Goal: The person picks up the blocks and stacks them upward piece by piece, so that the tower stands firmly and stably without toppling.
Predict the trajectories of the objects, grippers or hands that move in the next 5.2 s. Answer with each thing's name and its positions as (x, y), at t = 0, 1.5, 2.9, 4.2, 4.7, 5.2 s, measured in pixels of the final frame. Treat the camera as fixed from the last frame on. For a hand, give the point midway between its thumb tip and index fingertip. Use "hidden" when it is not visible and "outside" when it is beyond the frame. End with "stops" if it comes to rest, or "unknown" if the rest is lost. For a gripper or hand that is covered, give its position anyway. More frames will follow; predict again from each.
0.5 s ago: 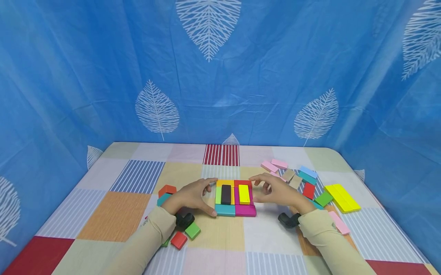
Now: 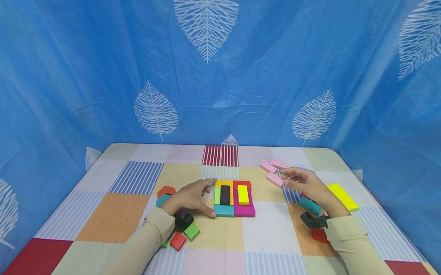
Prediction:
long yellow block: (346, 196) hidden (275, 179) (236, 185) stops

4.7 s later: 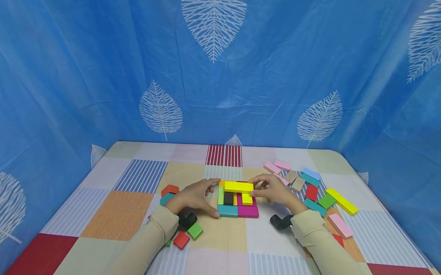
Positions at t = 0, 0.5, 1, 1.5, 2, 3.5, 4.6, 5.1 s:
long yellow block: (342, 201) (342, 201) (342, 201) (342, 201) (342, 201) (300, 183) (246, 197) (240, 196)
right hand: (250, 189) (260, 187) (301, 184) (341, 186) (355, 207) (315, 190) (260, 199) (254, 200)

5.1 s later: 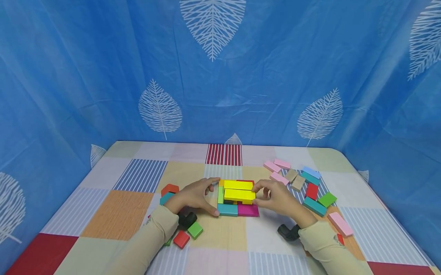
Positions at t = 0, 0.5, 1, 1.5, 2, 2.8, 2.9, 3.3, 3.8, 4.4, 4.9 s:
teal block: (315, 206) (315, 206) (315, 206) (315, 206) (315, 206) (315, 206) (315, 206) (313, 205) (296, 203) (270, 189) (244, 184)
right hand: (254, 199) (256, 192) (253, 192) (254, 191) (291, 183) (315, 205) (316, 206) (315, 208) (298, 205) (272, 190) (248, 186)

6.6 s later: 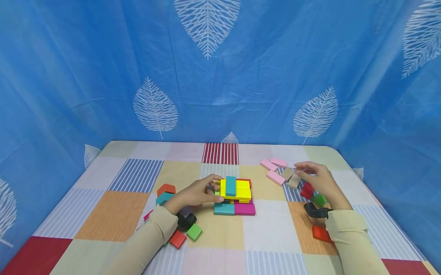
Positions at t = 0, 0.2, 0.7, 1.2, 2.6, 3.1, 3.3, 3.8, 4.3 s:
teal block: (306, 176) (306, 176) (305, 175) (304, 174) (250, 188) (246, 187) (246, 187) (242, 186) (242, 187)
right hand: (298, 170) (315, 173) (316, 179) (313, 178) (255, 185) (251, 180) (251, 186) (247, 188) (247, 189)

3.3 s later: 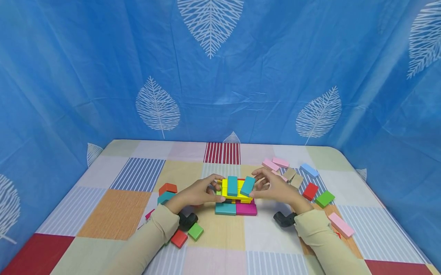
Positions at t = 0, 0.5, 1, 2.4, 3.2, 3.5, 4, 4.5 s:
light pink block: (279, 176) (279, 176) (279, 176) (274, 176) (268, 184) (260, 171) (240, 178) (239, 178)
right hand: (253, 185) (248, 188) (248, 188) (272, 177) (274, 188) (266, 176) (248, 179) (246, 180)

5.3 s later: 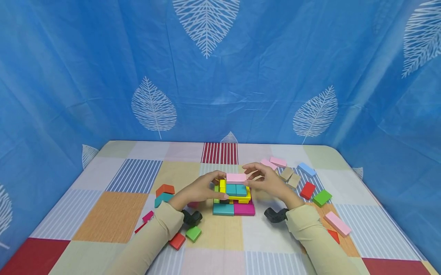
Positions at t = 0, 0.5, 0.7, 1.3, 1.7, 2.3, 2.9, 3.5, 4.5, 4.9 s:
light pink block: (269, 164) (269, 164) (268, 165) (268, 166) (266, 162) (254, 173) (241, 188) (238, 187) stops
right hand: (248, 175) (276, 167) (277, 168) (275, 170) (274, 167) (262, 176) (250, 189) (250, 185) (255, 181) (289, 171)

